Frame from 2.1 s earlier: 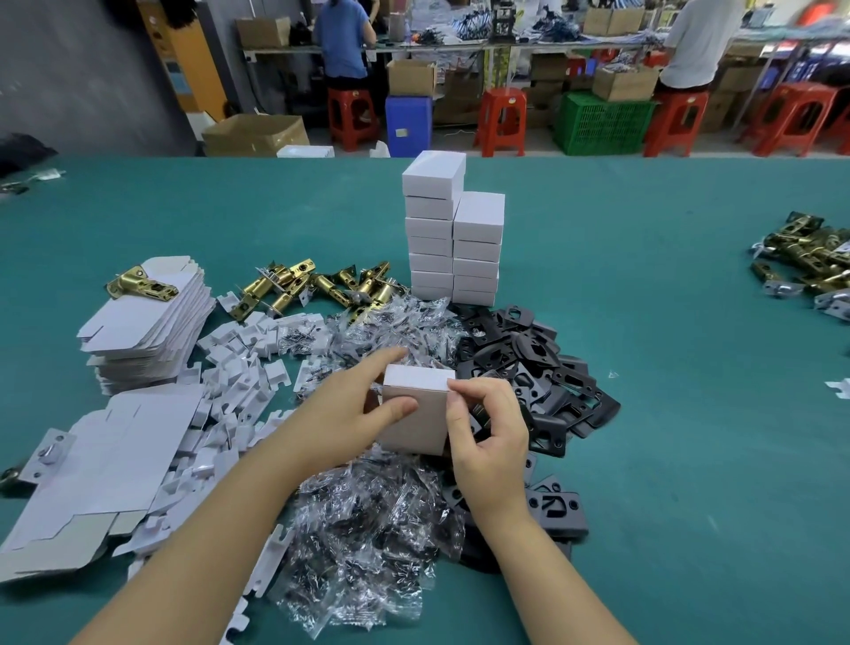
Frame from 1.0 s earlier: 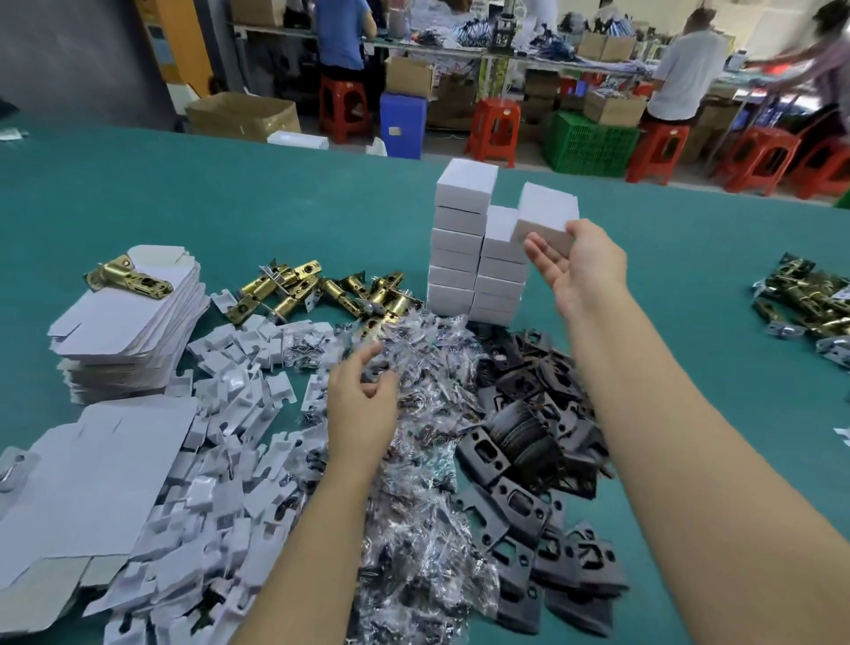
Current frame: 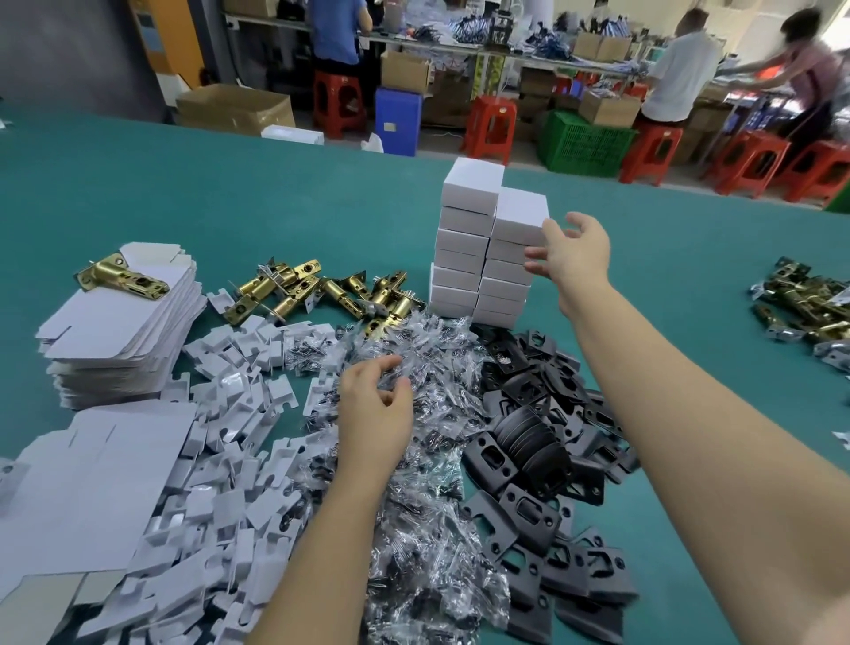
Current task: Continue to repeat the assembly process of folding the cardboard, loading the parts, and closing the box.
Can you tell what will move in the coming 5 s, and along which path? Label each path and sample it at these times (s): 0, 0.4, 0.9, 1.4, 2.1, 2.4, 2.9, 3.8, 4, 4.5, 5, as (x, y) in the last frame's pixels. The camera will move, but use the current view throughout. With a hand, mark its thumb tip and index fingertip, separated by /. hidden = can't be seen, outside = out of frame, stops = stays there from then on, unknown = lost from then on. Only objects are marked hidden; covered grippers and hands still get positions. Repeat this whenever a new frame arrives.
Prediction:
foldable white cardboard box: (86, 499) (86, 499) (86, 499) (120, 505) (296, 312) (481, 451) (515, 492) (521, 504) (524, 515) (506, 505) (494, 494)
left hand: (401, 377)/(401, 354) (409, 391)/(412, 367) (404, 338)/(417, 352) (186, 452)/(144, 434) (251, 311)/(275, 310) (438, 391)/(419, 329) (482, 450)/(484, 373) (538, 466)/(476, 402) (539, 470)/(475, 410) (489, 439)/(434, 332) (447, 430)/(460, 387)
right hand: (552, 223)/(568, 217) (446, 488)/(438, 471) (449, 488)/(443, 489) (453, 479)/(446, 501) (494, 419)/(481, 404) (533, 396)/(459, 401) (546, 409)/(469, 411) (524, 452)/(467, 412) (530, 473)/(471, 407) (518, 448)/(475, 413) (505, 446)/(496, 408)

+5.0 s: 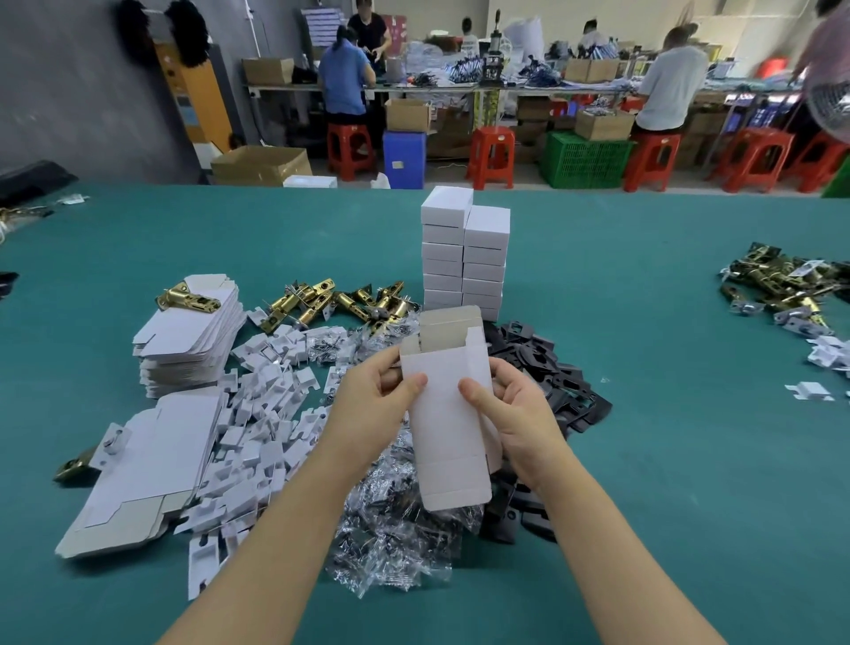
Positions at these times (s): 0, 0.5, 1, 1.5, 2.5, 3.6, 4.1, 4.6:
foldable white cardboard box: (449, 410) (455, 411) (444, 423) (443, 447) (441, 470) (453, 450) (460, 458) (469, 445)
left hand: (420, 377)/(425, 342) (433, 400)/(427, 346) (422, 381)/(420, 333) (418, 385)/(430, 367) (433, 396)/(441, 383) (413, 362)/(436, 360) (422, 358)/(450, 353) (412, 369)/(438, 362)
right hand: (459, 380)/(460, 363) (467, 380)/(488, 318) (462, 394)/(457, 361) (472, 382)/(454, 367) (452, 396)/(446, 394) (452, 405)/(437, 378) (452, 409)/(438, 381) (473, 399)/(456, 375)

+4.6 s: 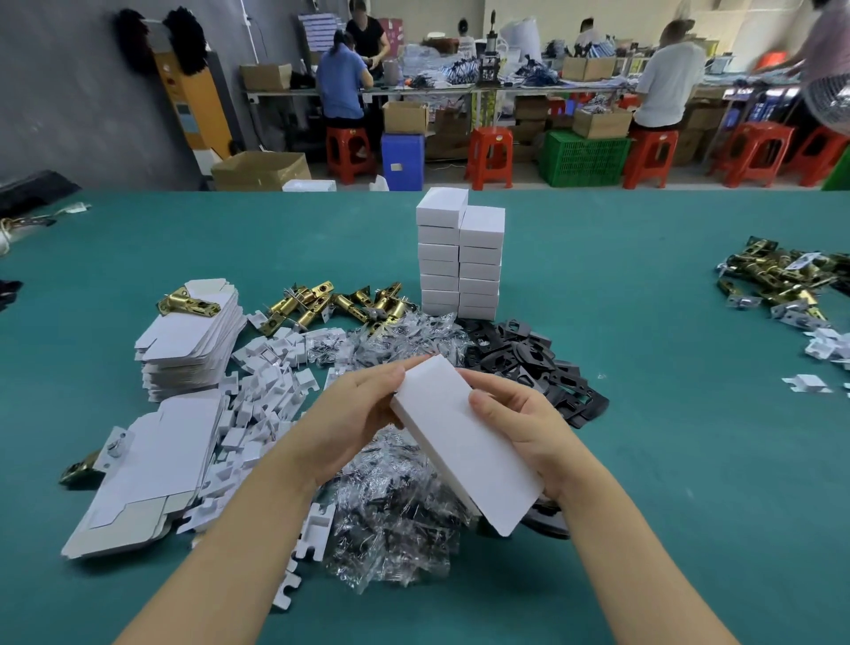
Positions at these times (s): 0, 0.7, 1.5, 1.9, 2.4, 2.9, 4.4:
foldable white cardboard box: (465, 442) (475, 445) (488, 430) (452, 378) (460, 365) stops
brass door latch: (278, 317) (278, 317) (278, 317) (278, 317) (278, 317) (286, 304) (460, 298)
left hand: (407, 368)/(433, 360) (438, 396)/(448, 358) (427, 417)/(451, 359) (434, 406)/(441, 384) (401, 369)/(401, 392) (284, 319)/(275, 321) (442, 301)/(445, 287)
right hand: (467, 396)/(451, 373) (475, 397)/(463, 372) (489, 386)/(468, 383) (479, 369)/(444, 391) (448, 381)/(458, 361) (450, 389)/(458, 363) (463, 375)/(458, 356)

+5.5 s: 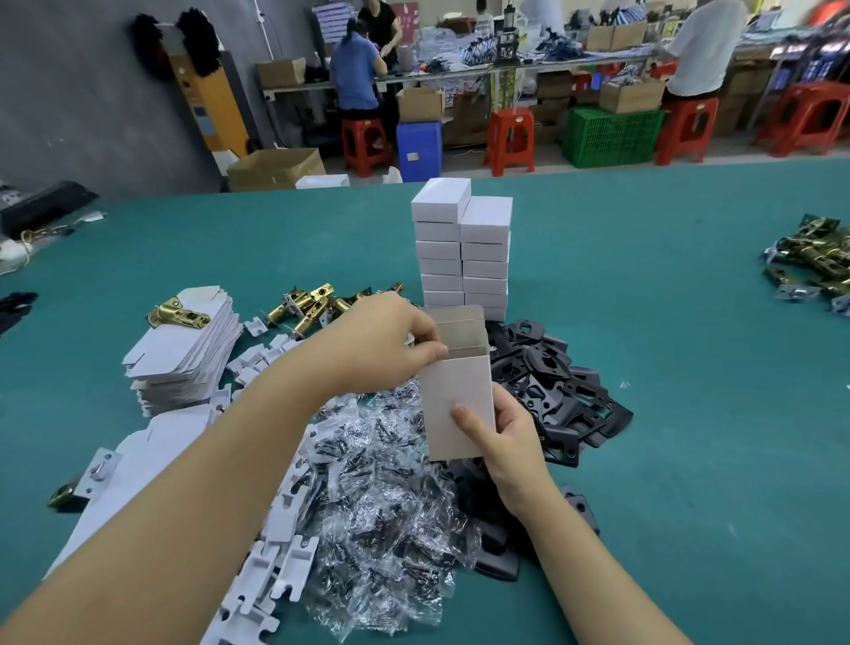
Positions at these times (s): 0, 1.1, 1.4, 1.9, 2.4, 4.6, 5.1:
foldable white cardboard box: (457, 392) (422, 417) (424, 414) (431, 405) (439, 400) hidden hidden
small white plastic insert: hidden hidden hidden (329, 347) (383, 355) hidden hidden
left hand: (446, 343)/(438, 360) (299, 382)/(296, 369) (304, 388)/(291, 384) (347, 360)/(329, 341) (363, 345)/(368, 341) unknown
right hand: (451, 403)/(451, 383) (420, 443)/(431, 411) (424, 441)/(433, 404) (428, 428)/(443, 399) (437, 419)/(450, 395) unknown

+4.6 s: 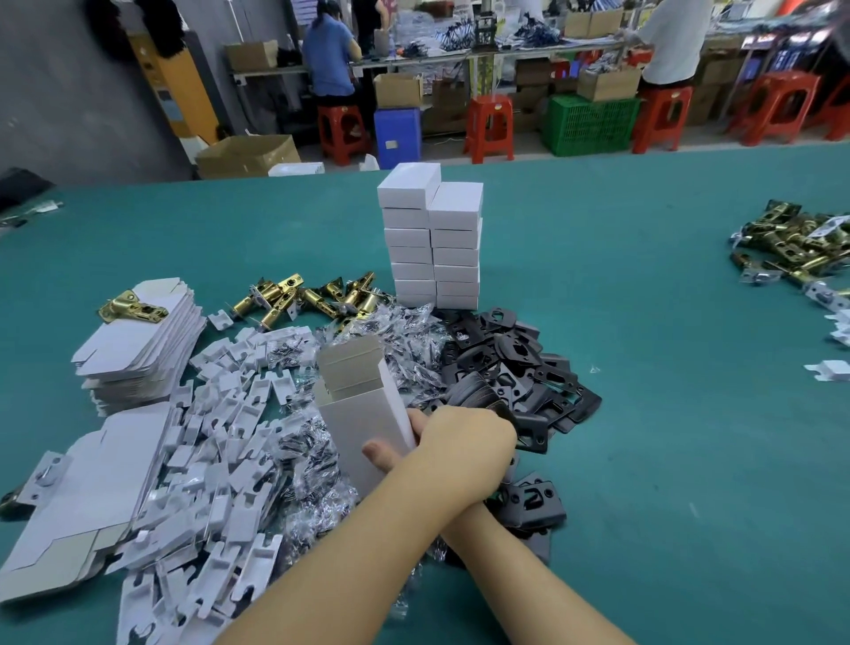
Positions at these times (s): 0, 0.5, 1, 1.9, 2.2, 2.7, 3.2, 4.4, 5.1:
foldable white cardboard box: hidden hidden (410, 436) (404, 401) (404, 403) (418, 387) (400, 406) (394, 415) (398, 425)
black strike plate: hidden hidden (470, 361) (410, 365) hidden hidden hidden hidden hidden

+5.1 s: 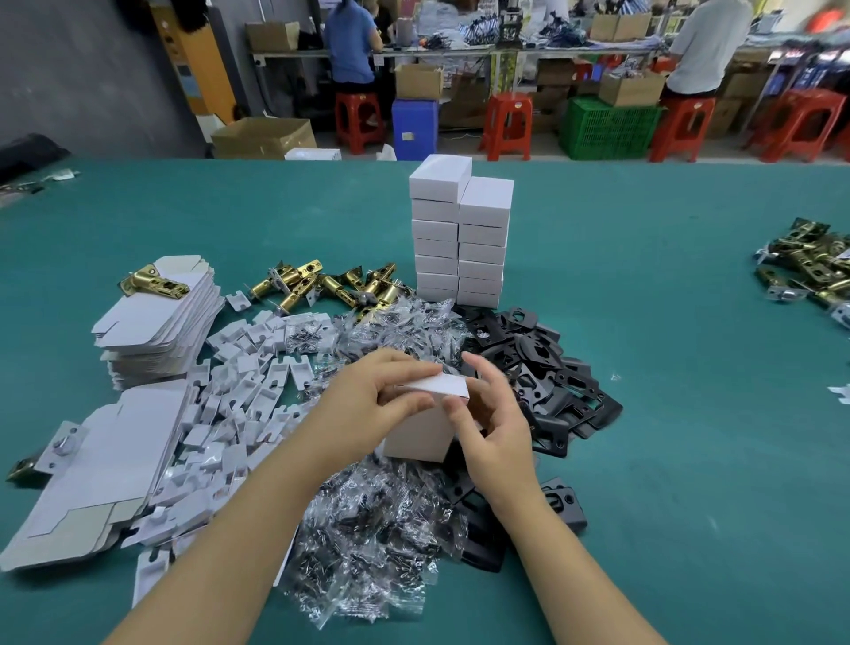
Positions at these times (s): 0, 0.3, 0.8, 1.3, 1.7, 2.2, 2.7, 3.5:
foldable white cardboard box: (425, 419) (423, 422) (425, 419) (425, 422) (422, 424) (425, 420) (426, 418) (509, 274)
left hand: (433, 396)/(445, 365) (428, 397)/(443, 361) (416, 383)/(437, 360) (426, 392)/(446, 372) (417, 393)/(440, 374) (411, 410)/(434, 376) (415, 426)/(425, 369) (392, 336)/(371, 302)
right hand: (448, 395)/(460, 354) (450, 394)/(449, 358) (460, 386)/(453, 357) (465, 386)/(453, 358) (462, 390)/(442, 371) (468, 388)/(445, 373) (462, 390)/(442, 369) (530, 289)/(522, 295)

